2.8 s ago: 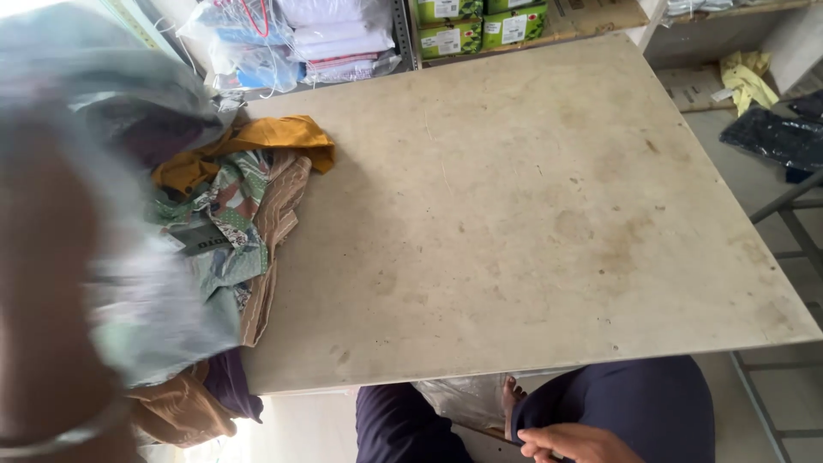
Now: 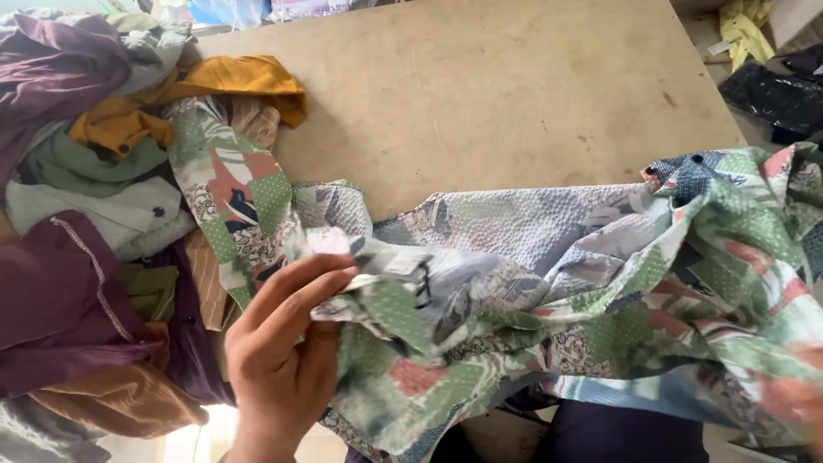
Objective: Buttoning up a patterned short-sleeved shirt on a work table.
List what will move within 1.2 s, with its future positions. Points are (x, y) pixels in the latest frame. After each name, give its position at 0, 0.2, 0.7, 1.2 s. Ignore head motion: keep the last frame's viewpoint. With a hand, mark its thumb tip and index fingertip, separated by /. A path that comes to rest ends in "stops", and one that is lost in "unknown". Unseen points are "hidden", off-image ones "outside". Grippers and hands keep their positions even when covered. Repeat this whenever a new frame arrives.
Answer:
green patchwork-patterned short-sleeved shirt: (514, 302) (491, 292) (596, 370) (679, 252)
left hand: (328, 302)/(345, 268) (433, 307)/(468, 272) (399, 347)/(394, 282) outside/(553, 392)

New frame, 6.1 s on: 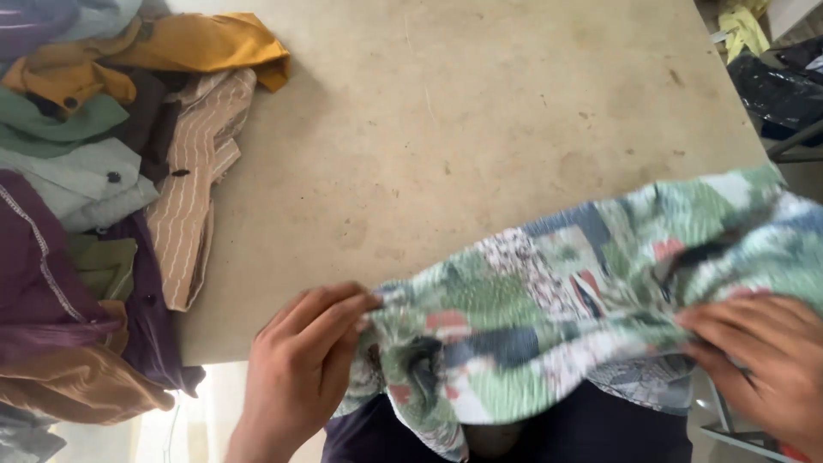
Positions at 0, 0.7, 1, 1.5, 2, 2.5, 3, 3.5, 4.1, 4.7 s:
green patchwork-patterned short-sleeved shirt: (553, 309) (534, 224) (519, 220) (516, 230) (531, 215) (547, 225) (562, 230) (547, 223) (491, 220) (480, 210)
left hand: (357, 325)/(370, 309) (376, 43)/(375, 46) (435, 226)/(411, 164) (508, 161)/(524, 107) (519, 87)/(530, 84) (459, 39)/(460, 39) (469, 41)/(473, 40) (466, 25)/(462, 14) (407, 156)/(409, 139) (423, 103)/(406, 91)
right hand: (693, 351)/(692, 323) (671, 104)/(710, 53) (650, 261)/(706, 158) (747, 186)/(725, 187) (663, 309)/(778, 204) (668, 385)/(735, 347) unknown

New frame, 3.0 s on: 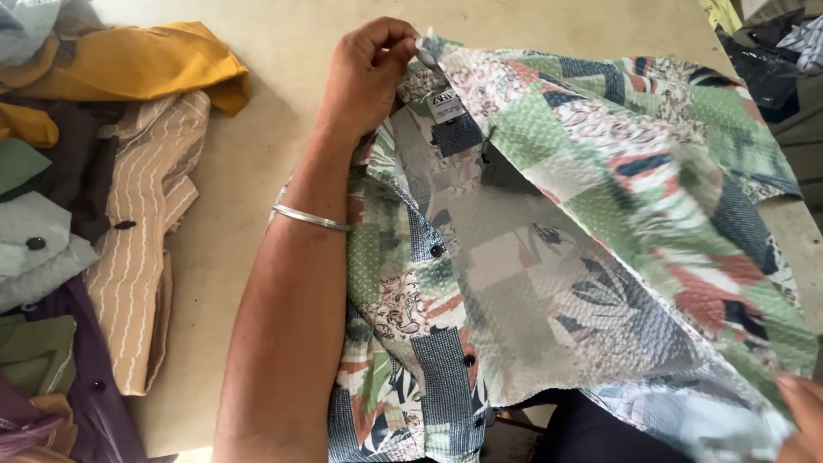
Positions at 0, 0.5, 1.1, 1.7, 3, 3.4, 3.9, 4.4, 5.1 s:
green patchwork-patterned short-sleeved shirt: (540, 244) (528, 244) (465, 246) (452, 239) (446, 244) (443, 248) (434, 248) (433, 252) (429, 256)
left hand: (412, 48)/(417, 47) (410, 31)/(402, 19) (360, 187)/(359, 165) (370, 123)/(349, 112) (395, 190)/(399, 183) (391, 175)/(390, 170) (388, 169)/(385, 168) (394, 169)/(391, 167) (396, 168)/(393, 160)

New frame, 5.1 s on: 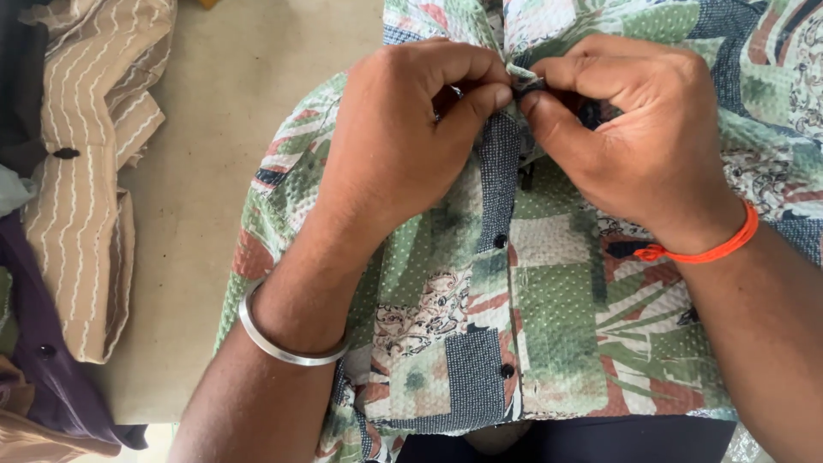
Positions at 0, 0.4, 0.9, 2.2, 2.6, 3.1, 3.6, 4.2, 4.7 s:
left hand: (498, 91)/(494, 74) (516, 94)/(503, 79) (505, 96)/(501, 83) (500, 109)/(494, 81) (507, 110)/(487, 69) (510, 125)/(493, 99) (505, 147)/(495, 122) (502, 133)/(500, 111) (523, 127)/(526, 108)
right hand: (542, 97)/(545, 84) (532, 103)/(536, 91) (513, 121)/(538, 106) (531, 106)/(535, 96) (523, 105)/(534, 96) (601, 78)/(600, 77) (546, 118)/(549, 105) (546, 113)/(553, 108) (579, 104)/(589, 105)

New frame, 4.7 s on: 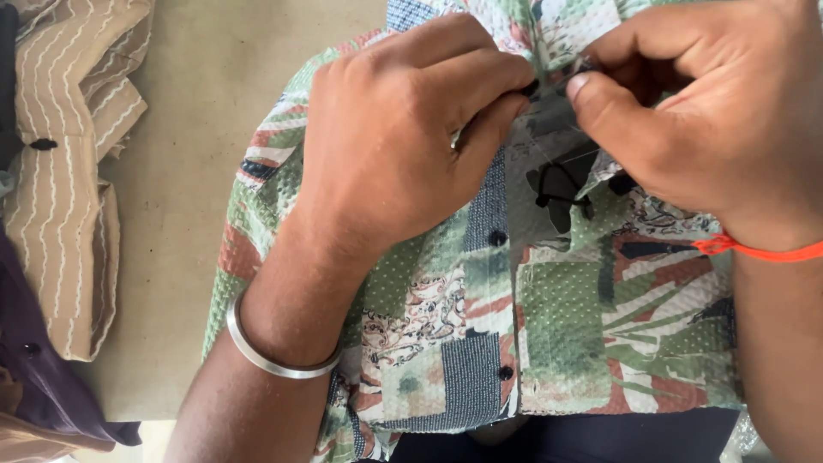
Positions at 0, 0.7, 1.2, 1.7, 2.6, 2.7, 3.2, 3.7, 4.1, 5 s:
left hand: (520, 103)/(523, 81) (520, 96)/(530, 83) (525, 97)/(528, 85) (514, 91)/(529, 72) (514, 93)/(520, 55) (515, 88)/(520, 57) (504, 85)/(512, 66) (505, 90)/(511, 76) (511, 92)/(536, 50) (453, 79)/(446, 73)
right hand: (579, 77)/(589, 78) (575, 90)/(569, 88) (562, 83)/(559, 73) (566, 74)/(565, 79) (547, 102)/(567, 88) (563, 96)/(571, 81) (553, 103)/(574, 79) (563, 85)/(578, 74) (608, 86)/(591, 77) (557, 155)/(567, 100)

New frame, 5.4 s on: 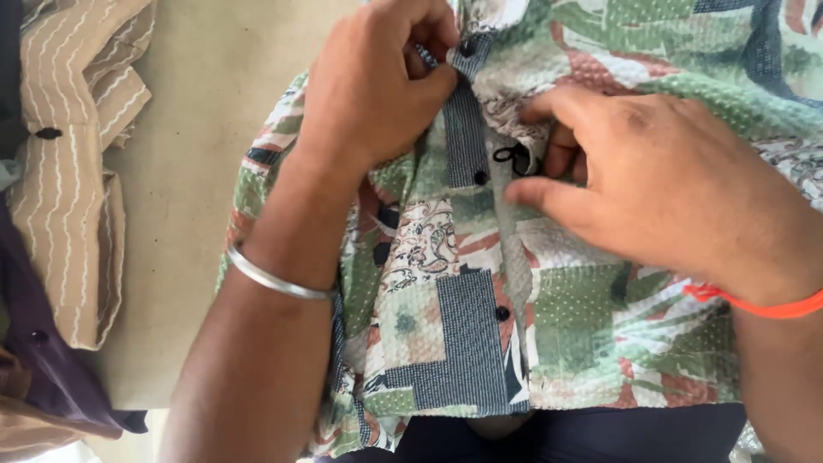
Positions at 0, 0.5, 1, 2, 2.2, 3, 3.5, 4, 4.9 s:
green patchwork-patterned short-sleeved shirt: (514, 206) (509, 191) (537, 177) (559, 147) (562, 146) (545, 151) (549, 173) (547, 184) (543, 184)
left hand: (445, 62)/(439, 32) (442, 156)/outside (470, 109)/(471, 101) (512, 154)/(512, 146) (515, 150)/(518, 142) (516, 140)/(552, 82) (509, 137)/(533, 118) (517, 143)/(534, 107) (528, 148)/(522, 129)
right hand: (527, 199)/(546, 116) (518, 184)/(510, 74) (556, 224)/(524, 102) (564, 120)/(575, 122) (565, 126)/(565, 124) (534, 163)/(564, 159) (563, 174)/(572, 158) (566, 151)/(559, 140) (577, 131)/(559, 127)

